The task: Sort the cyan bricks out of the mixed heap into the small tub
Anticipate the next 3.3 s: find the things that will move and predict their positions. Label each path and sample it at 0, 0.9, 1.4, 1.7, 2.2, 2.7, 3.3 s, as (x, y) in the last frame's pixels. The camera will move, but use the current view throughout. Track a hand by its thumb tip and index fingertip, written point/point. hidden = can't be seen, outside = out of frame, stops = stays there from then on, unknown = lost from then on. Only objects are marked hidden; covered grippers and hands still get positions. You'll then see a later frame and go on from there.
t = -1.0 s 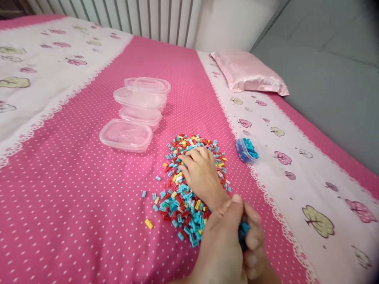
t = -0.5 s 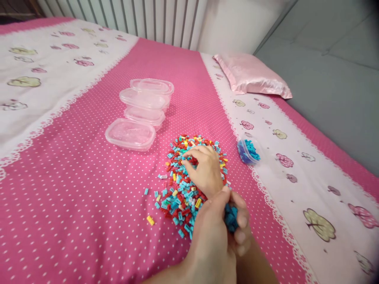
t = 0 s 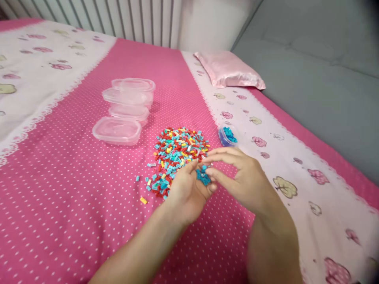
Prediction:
handful of cyan-blue bricks: (203, 175) (199, 197) (252, 255) (254, 241) (256, 224) (261, 160) hidden
left hand: (200, 163)/(209, 162) (199, 180)/(211, 191) (248, 224)/(257, 234) (282, 242)/(275, 226) (255, 273)/(255, 248) (237, 256)/(241, 242) (233, 252)/(240, 243)
right hand: (212, 166)/(207, 158) (243, 212)/(236, 203) (266, 224)/(246, 218) unknown

